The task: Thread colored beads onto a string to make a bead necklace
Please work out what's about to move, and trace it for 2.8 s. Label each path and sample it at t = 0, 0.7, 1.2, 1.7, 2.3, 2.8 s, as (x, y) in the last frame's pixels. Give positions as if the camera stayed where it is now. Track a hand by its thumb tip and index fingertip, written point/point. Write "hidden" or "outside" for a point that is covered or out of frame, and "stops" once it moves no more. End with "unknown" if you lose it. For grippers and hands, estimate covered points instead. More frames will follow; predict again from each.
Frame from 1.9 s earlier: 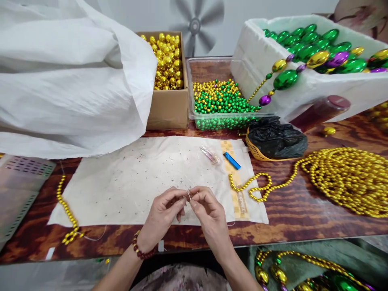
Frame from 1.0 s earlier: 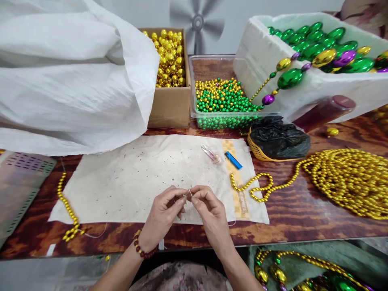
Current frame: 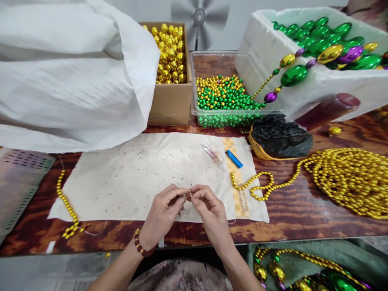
long thin needle: (185, 196) (187, 194) (173, 189) (148, 207) (197, 182) hidden
thin white string: (191, 194) (192, 193) (222, 190) (226, 268) (150, 271) hidden
white woven sack: (76, 77) (76, 77) (76, 77) (76, 77) (76, 77) (72, 93)
left hand: (185, 197)/(193, 194) (187, 199)/(196, 197) (169, 195)/(179, 191) (135, 215)/(151, 207) (135, 223)/(135, 203) (39, 127)/(47, 119)
right hand: (193, 197)/(193, 204) (193, 195)/(194, 199) (277, 191)/(272, 194) (245, 222)/(240, 213) (209, 201)/(211, 204) (159, 157)/(162, 163)

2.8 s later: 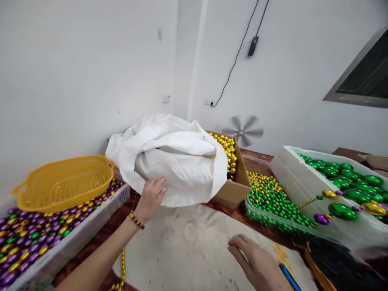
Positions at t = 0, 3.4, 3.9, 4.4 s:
white woven sack: (170, 160) hidden (167, 156) (172, 150)

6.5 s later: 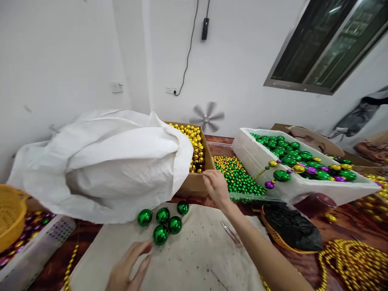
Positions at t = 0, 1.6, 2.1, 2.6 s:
handful of medium gold beads: hidden (191, 156) (197, 146) (191, 205)
left hand: (157, 253)/(166, 238) (186, 169)/(187, 164) (195, 159)/(196, 153) (179, 209)/(183, 208)
right hand: (203, 176)/(199, 176) (194, 155)/(190, 155) (197, 136)/(192, 135) (199, 213)/(195, 205)

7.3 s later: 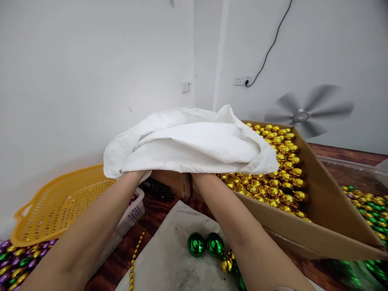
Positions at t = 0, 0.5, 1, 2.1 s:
handful of medium purple beads: hidden hidden (190, 208) (191, 228)

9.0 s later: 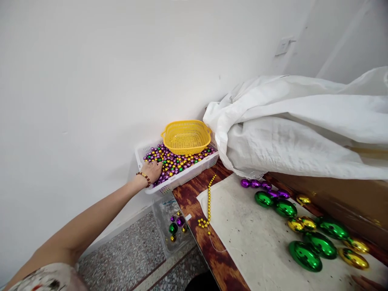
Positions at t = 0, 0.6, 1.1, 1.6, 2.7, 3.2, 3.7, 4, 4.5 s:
handful of small purple beads: hidden (154, 163) (163, 165) (304, 278) outside (320, 288) stops
left hand: (160, 169)/(160, 168) (163, 158)/(161, 159) (168, 159)/(172, 160) outside outside outside unknown

